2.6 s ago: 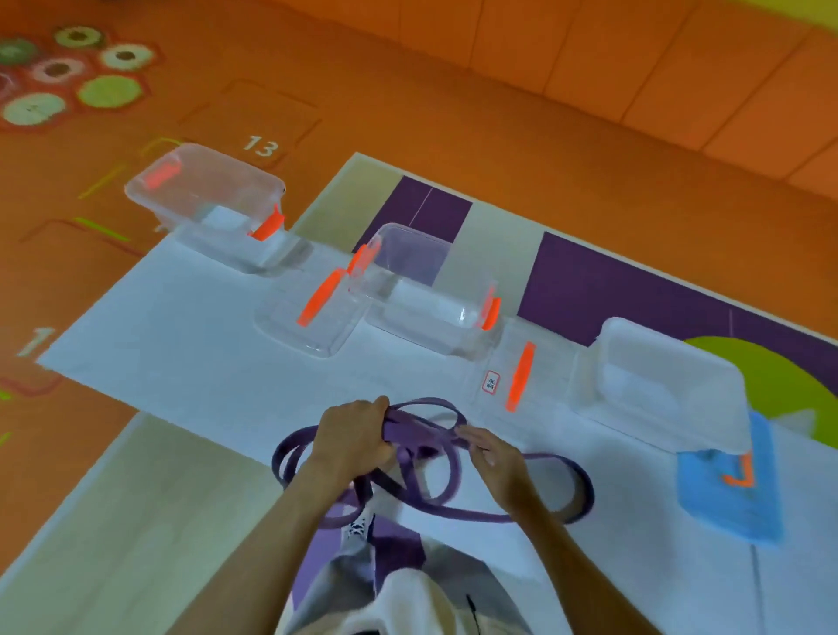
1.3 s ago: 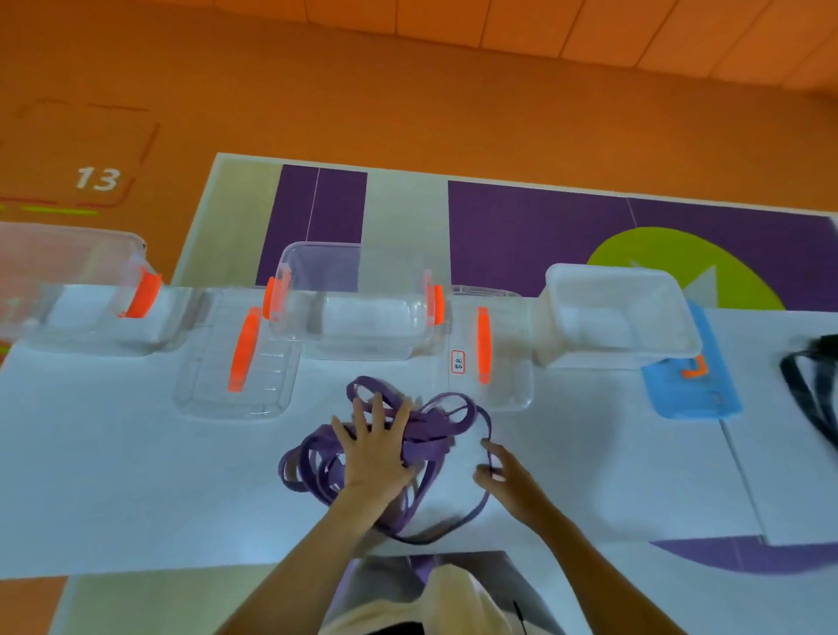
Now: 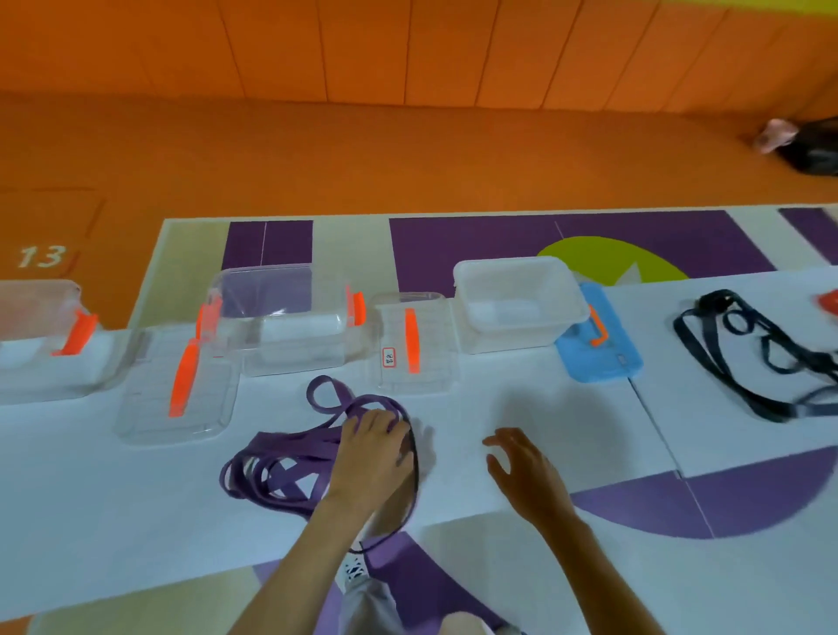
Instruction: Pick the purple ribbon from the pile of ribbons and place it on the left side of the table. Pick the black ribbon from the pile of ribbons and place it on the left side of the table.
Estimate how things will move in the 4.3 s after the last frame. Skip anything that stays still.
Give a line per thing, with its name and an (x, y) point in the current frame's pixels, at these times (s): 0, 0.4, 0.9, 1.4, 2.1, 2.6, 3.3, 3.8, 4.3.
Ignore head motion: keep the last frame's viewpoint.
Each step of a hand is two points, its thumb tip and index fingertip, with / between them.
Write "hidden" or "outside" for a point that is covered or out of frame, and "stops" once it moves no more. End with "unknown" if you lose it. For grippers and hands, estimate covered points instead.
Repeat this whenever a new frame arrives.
black ribbon: (753, 354) (753, 354) (753, 354) (753, 354) (733, 361) (723, 351) (722, 353) (749, 373) (773, 439)
left hand: (403, 464)/(399, 444) (620, 480)/(614, 462) (778, 455)/(769, 445) (809, 411)/(811, 375) (799, 346)/(791, 344) (764, 323)/(772, 317) (733, 322)/(723, 313) (801, 355)/(791, 345) outside
right hand: (489, 456)/(485, 443) (727, 517)/(713, 501) outside outside outside outside/(837, 354) outside outside outside

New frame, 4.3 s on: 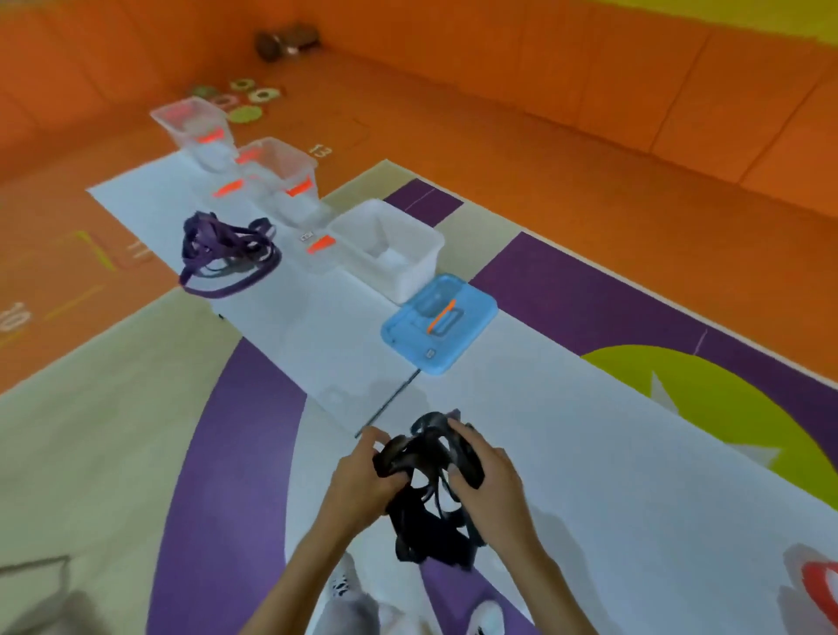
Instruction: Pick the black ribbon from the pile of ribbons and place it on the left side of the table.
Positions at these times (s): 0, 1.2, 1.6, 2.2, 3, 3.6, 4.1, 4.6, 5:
black ribbon: (429, 487) (91, 297) (68, 240) (68, 143) (144, 172) (166, 195) (169, 195) stops
left hand: (403, 476)/(394, 451) (29, 259)/(17, 257) outside outside/(4, 89) (113, 128)/(116, 131) (140, 151)/(135, 160) (123, 153)/(120, 150) (131, 161)/(138, 171) (121, 161)/(130, 156)
right hand: (450, 468)/(451, 417) (54, 259)/(42, 229) (34, 202)/(30, 179) (30, 101)/(29, 80) (123, 145)/(134, 132) (134, 169)/(164, 162) (154, 180)/(162, 174) (145, 172)/(167, 173) (143, 170)/(160, 172)

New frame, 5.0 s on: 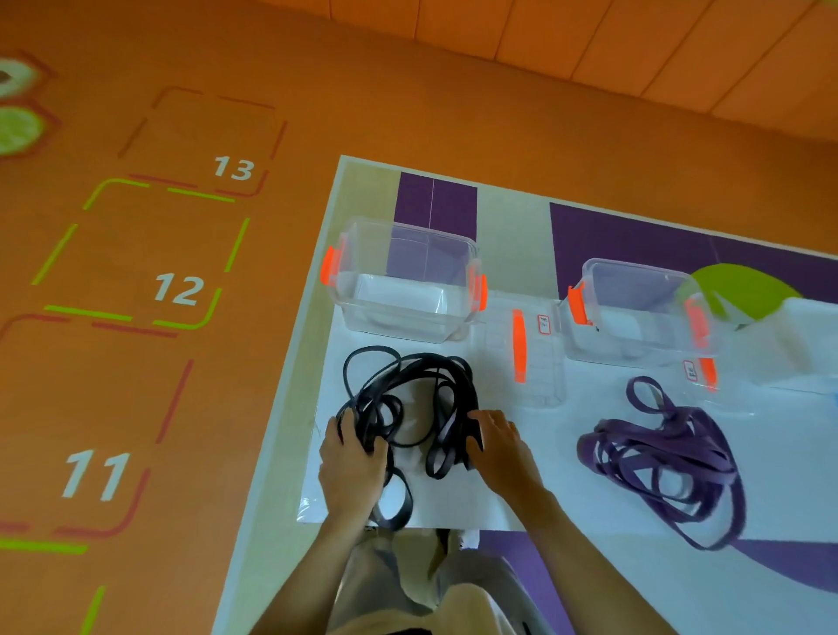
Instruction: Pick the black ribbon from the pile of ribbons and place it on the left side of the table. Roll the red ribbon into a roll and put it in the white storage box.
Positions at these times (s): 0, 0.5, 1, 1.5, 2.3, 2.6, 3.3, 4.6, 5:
left hand: (379, 439)/(351, 412) (519, 462)/(522, 430) outside/(831, 558) outside outside outside outside outside outside
right hand: (471, 432)/(473, 413) (615, 494)/(614, 470) outside outside outside outside outside outside outside

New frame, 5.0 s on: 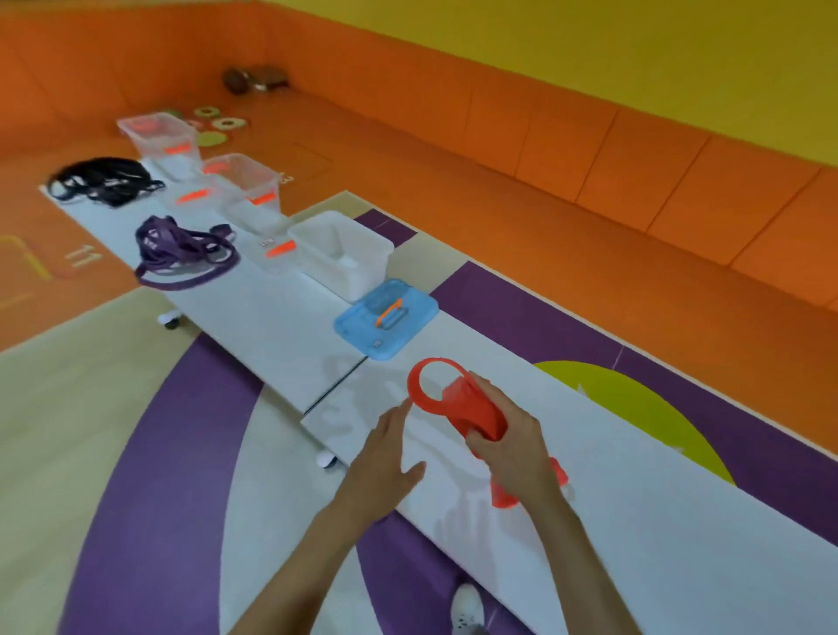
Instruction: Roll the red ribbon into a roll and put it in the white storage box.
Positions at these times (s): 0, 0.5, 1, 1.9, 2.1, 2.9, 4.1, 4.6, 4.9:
red ribbon: (474, 416) (334, 291) (244, 244) (243, 244) (252, 270) (271, 310) (257, 260) (246, 230) (225, 197)
left hand: (425, 461)/(410, 398) (334, 333)/(320, 302) (213, 247)/(215, 244) (212, 217)/(209, 216) (216, 247)/(226, 232) (253, 281)/(267, 277) (269, 271)/(295, 255) (263, 228)/(279, 216) (256, 190)/(273, 175)
right hand: (470, 436)/(471, 372) (339, 287)/(336, 233) (241, 229)/(235, 179) (246, 247)/(252, 215) (252, 277)/(261, 248) (257, 341)/(296, 314) (301, 249)/(305, 237) (273, 216)/(276, 193) (249, 156)/(258, 148)

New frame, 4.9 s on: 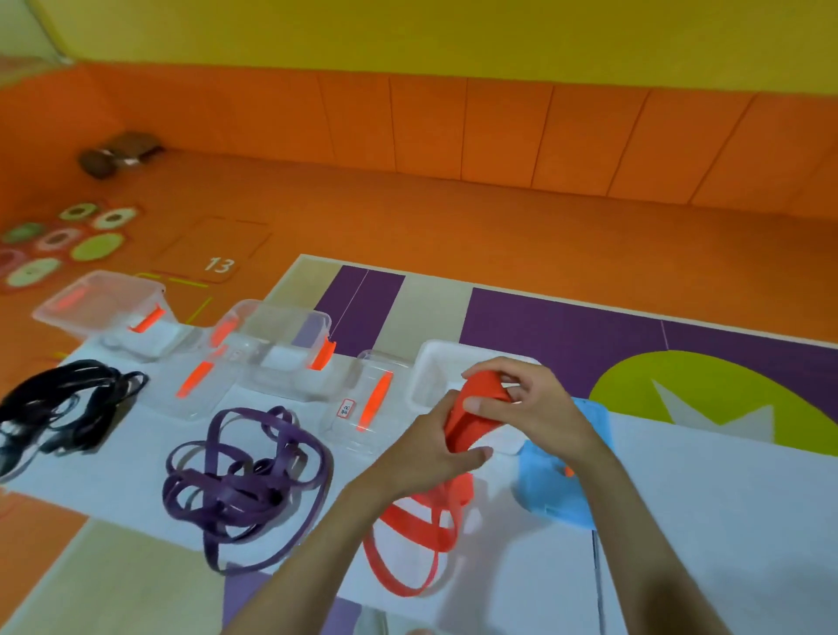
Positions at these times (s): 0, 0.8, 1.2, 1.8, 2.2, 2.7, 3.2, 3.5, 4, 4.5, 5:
red ribbon: (443, 478) (398, 428) (411, 487) outside outside (393, 574) (357, 529) (346, 507) (376, 461) (424, 401) (446, 328)
left hand: (493, 448)/(485, 400) (421, 421)/(428, 410) (409, 473)/(439, 471) outside outside (396, 496)/(403, 518) (410, 462)/(376, 496) (398, 466)/(353, 488) (424, 438)/(390, 459) (452, 318)/(469, 341) (431, 313)/(443, 311)
right hand: (466, 402)/(466, 378) (498, 323)/(500, 303) (526, 426)/(514, 407) (618, 622)/(600, 548) outside (392, 597)/(410, 580) (368, 415)/(401, 356) (374, 359)/(367, 374) (419, 356)/(419, 337) (467, 301)/(481, 269) (470, 336)/(488, 308)

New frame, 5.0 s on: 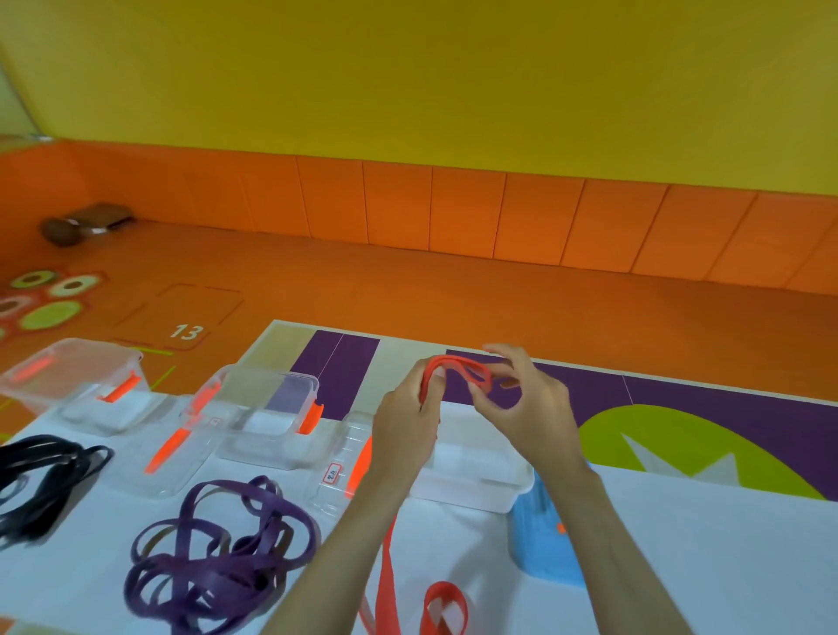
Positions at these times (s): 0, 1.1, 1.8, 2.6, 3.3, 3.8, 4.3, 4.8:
red ribbon: (452, 380) (451, 439) (469, 434) (485, 421) (468, 422) (470, 413) (472, 417) (463, 417)
left hand: (438, 366)/(447, 365) (457, 384)/(468, 358) (480, 411)/(476, 373) (486, 389)/(486, 367) (476, 404)/(470, 381) (468, 392)/(467, 379) (474, 388)/(468, 381) (464, 386)/(458, 371)
right hand: (474, 387)/(488, 360) (471, 404)/(483, 388) (504, 385)/(509, 369) (527, 384)/(533, 356) (482, 415)/(517, 405) (503, 390)/(521, 376) (498, 382)/(511, 378) (492, 391)/(495, 374)

